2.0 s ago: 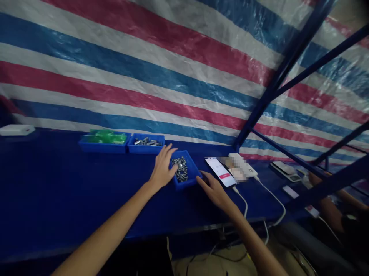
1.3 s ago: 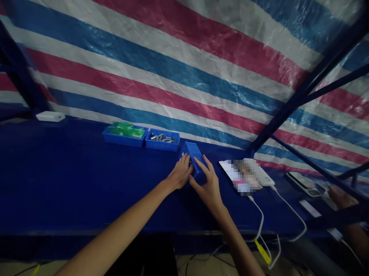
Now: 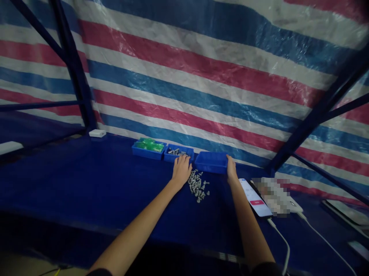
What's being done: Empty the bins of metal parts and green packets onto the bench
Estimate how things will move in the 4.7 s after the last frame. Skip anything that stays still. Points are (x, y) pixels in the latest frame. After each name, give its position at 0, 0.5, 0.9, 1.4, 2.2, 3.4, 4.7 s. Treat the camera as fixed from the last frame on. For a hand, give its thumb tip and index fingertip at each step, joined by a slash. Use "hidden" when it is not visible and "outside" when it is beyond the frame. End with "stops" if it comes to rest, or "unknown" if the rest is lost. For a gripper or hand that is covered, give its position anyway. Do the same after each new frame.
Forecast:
blue plastic bin: (178, 154) (178, 154) (186, 163) (183, 168) (175, 169) (179, 154) (184, 156)
blue plastic bin: (149, 151) (149, 151) (149, 151) (149, 151) (149, 151) (149, 151) (149, 173)
pile of metal sleeves: (176, 152) (174, 152) (187, 162) (182, 170) (175, 185) stops
bunch of green packets: (150, 145) (150, 145) (150, 145) (150, 145) (150, 145) (150, 145) (148, 169)
left hand: (191, 164)/(191, 158) (194, 159)/(194, 155) (204, 180)/(200, 180) (183, 170)/(181, 162) (175, 172)/(172, 166) (193, 191)/(194, 185) (141, 172)/(140, 163)
right hand: (227, 154)/(228, 158) (216, 162)/(224, 158) (207, 157)/(204, 154) (189, 179)/(188, 166) (180, 185)/(174, 175) (181, 157)/(178, 155) (157, 170)/(162, 164)

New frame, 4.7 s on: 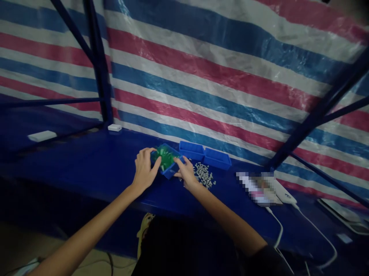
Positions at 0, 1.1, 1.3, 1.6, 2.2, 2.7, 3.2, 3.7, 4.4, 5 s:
blue plastic bin: (166, 161) (167, 140) (157, 134) (162, 138) (166, 140) stops
left hand: (161, 160)/(158, 153) (169, 155)/(173, 148) (166, 145)/(166, 143) (165, 144)/(168, 142) (171, 145)/(174, 145) (187, 153)/(189, 150) (179, 144)/(174, 138) (178, 146)/(176, 141) (186, 144)/(181, 140) (172, 148)/(169, 148)
right hand: (173, 159)/(175, 155) (188, 138)/(187, 133) (198, 150)/(199, 144) (212, 162)/(208, 158) (215, 162)/(209, 158) (217, 161)/(210, 157) (213, 161)/(210, 155) (214, 160)/(211, 154) (217, 159)/(215, 155) (217, 159)/(214, 157)

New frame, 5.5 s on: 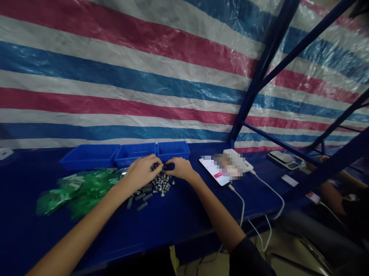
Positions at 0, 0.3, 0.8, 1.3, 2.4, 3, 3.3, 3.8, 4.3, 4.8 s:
left hand: (159, 164)/(160, 166) (162, 171)/(163, 172) (153, 164)/(151, 154) (161, 161)/(161, 161) (161, 170)/(163, 169) (157, 164)/(160, 160) (154, 164)/(153, 154) (156, 162)/(156, 155) (158, 159)/(159, 159) (157, 162)/(159, 158)
right hand: (164, 172)/(164, 165) (166, 174)/(164, 169) (162, 172)/(163, 173) (162, 155)/(160, 152) (167, 161)/(164, 159) (166, 169)/(164, 167) (165, 170)/(164, 168) (166, 164)/(163, 161) (159, 161)/(157, 154) (170, 152)/(170, 151)

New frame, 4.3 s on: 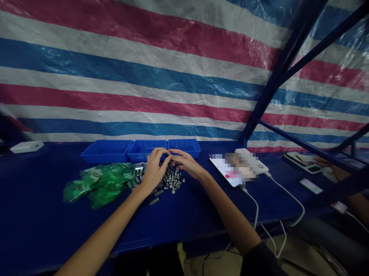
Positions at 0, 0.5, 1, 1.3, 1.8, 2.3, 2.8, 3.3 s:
left hand: (170, 156)/(170, 155) (168, 159)/(170, 155) (166, 159)/(168, 154) (164, 161)/(164, 152) (166, 160)/(168, 152) (175, 168)/(175, 169) (169, 166)/(171, 164) (167, 167)/(169, 168)
right hand: (171, 158)/(168, 151) (181, 149)/(181, 148) (182, 155)/(180, 150) (183, 156)/(179, 151) (183, 157)/(178, 152) (177, 160)/(174, 160) (178, 162)/(175, 161) (174, 170)/(171, 170)

